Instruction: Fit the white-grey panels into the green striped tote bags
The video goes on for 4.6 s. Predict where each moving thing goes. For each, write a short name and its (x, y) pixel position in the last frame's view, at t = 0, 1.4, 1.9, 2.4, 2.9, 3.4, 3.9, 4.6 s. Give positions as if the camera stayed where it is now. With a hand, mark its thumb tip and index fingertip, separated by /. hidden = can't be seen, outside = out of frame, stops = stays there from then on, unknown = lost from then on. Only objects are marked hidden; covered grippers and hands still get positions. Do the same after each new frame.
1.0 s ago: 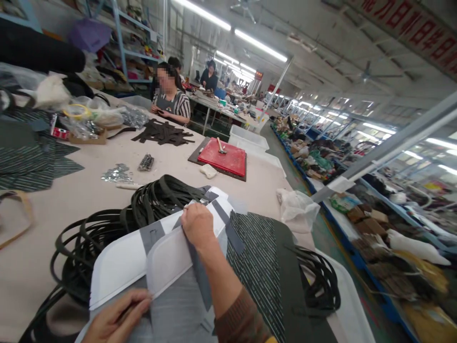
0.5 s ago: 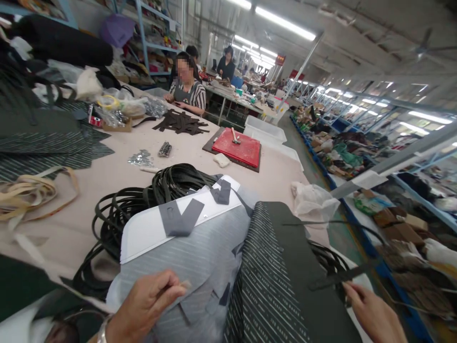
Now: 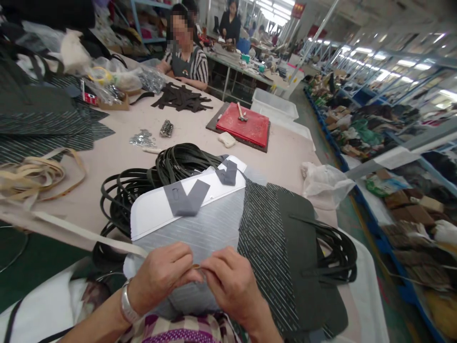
cream double-sided tape strip: (82, 232) outside (43, 260) (89, 263) (93, 241) (74, 232) hidden hidden
green striped tote panel with white-grey back: (193, 224) (185, 223) (176, 225) (287, 267) (285, 254) stops
left hand: (202, 275)/(184, 276) (168, 238)/(173, 243) unknown
right hand: (208, 268)/(203, 267) (168, 185)/(173, 180) (181, 172)/(181, 175) (349, 265)/(348, 264) (214, 284)/(206, 282) (223, 215)/(222, 218) unknown

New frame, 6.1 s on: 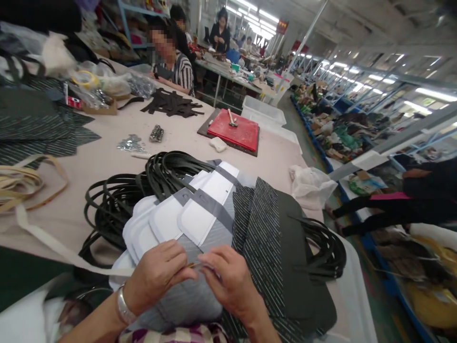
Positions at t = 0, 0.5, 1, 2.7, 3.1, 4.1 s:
cream double-sided tape strip: (61, 251) (44, 239) hidden hidden (80, 243) (32, 246)
green striped tote panel with white-grey back: (214, 212) (214, 212) (214, 212) (283, 259) (276, 249) (276, 249)
left hand: (198, 275)/(180, 275) (182, 248)/(178, 260) (173, 232)/(177, 232) (192, 256)/(183, 261) (200, 280)/(183, 277) (166, 239)/(170, 242)
right hand: (203, 268)/(194, 262) (192, 246)/(186, 250) (225, 187)/(227, 190) (349, 259)/(348, 271) (227, 267)/(223, 255) (216, 193)/(216, 197)

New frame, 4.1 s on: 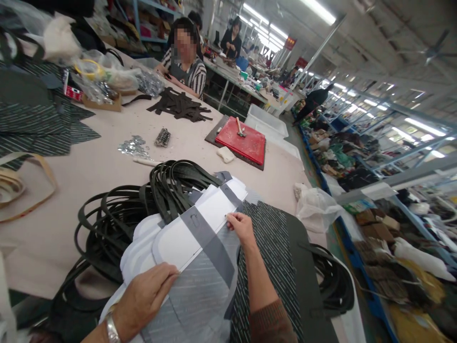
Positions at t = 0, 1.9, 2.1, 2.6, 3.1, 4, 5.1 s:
cream double-sided tape strip: (4, 300) hidden (92, 332) (66, 300) (46, 294) (20, 274) hidden
green striped tote panel with white-grey back: (204, 250) (298, 300) (286, 278) (286, 278) (286, 278) (286, 278) hidden
green striped tote panel with white-grey back: hidden (215, 251) (215, 251) (215, 251) (215, 251) (215, 251) (292, 290)
left hand: (176, 278)/(178, 279) outside outside (206, 339)/(205, 321) (192, 297)/(187, 311) (180, 273)/(174, 285) (214, 342)/(193, 337)
right hand: (228, 215)/(227, 218) (353, 312)/(353, 318) (308, 328)/(301, 318) (217, 333)/(208, 341) (226, 242)/(223, 244) (237, 207)/(240, 210) (361, 292)/(359, 292)

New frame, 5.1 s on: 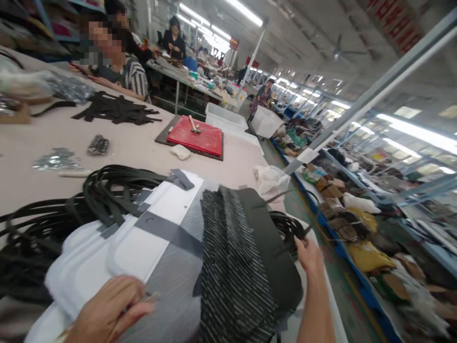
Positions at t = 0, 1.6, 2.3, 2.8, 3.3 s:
green striped tote panel with white-grey back: (253, 252) (238, 230) (238, 230) (238, 230) hidden
green striped tote panel with white-grey back: (164, 243) (164, 243) (156, 244) (227, 227) (246, 245)
left hand: (154, 308)/(137, 315) (113, 280)/(120, 280) unknown
right hand: (294, 231)/(296, 233) (183, 208)/(183, 210) (123, 216)/(134, 213) (249, 193)/(243, 194) (271, 247)/(270, 243)

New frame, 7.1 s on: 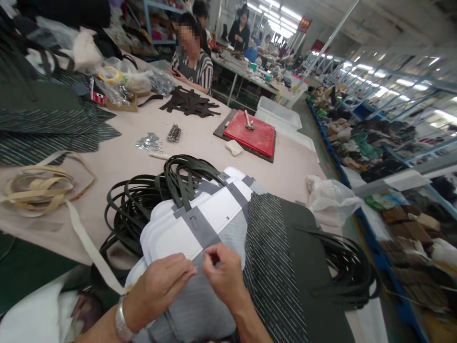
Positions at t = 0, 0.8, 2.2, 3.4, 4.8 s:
cream double-sided tape strip: (91, 250) (81, 249) (109, 272) (96, 248) (95, 259)
green striped tote panel with white-grey back: (204, 240) (204, 240) (296, 282) (282, 255) hidden
green striped tote panel with white-grey back: hidden hidden (201, 242) (201, 242) (293, 269)
left hand: (193, 272)/(189, 283) (179, 258)/(179, 262) (209, 294)/(196, 306) (180, 264)/(179, 272) (199, 302)/(195, 311)
right hand: (212, 254)/(208, 258) (233, 217)/(238, 217) (375, 304)/(380, 306) (225, 213)/(223, 215) (326, 239)/(321, 233)

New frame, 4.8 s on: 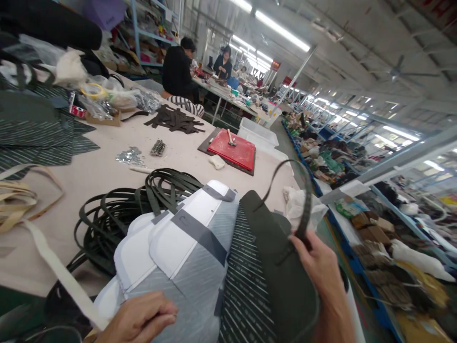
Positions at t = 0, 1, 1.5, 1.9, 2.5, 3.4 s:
cream double-sided tape strip: (63, 276) (74, 269) (68, 254) (51, 270) (45, 270) (63, 270)
green striped tote panel with white-grey back: (268, 272) (260, 261) (260, 261) (260, 261) (260, 261) hidden
green striped tote panel with white-grey back: (196, 243) (196, 243) (196, 243) (196, 243) (192, 239) (281, 267)
left hand: (177, 314)/(171, 327) (175, 316)/(161, 310) (166, 273)/(164, 284) (159, 269)/(160, 276) (160, 268)/(158, 278) (172, 288)/(175, 287)
right hand: (293, 239)/(290, 235) (185, 300)/(180, 304) (211, 224)/(211, 230) (210, 211)/(212, 214) (193, 206)/(195, 205) (332, 273)/(329, 272)

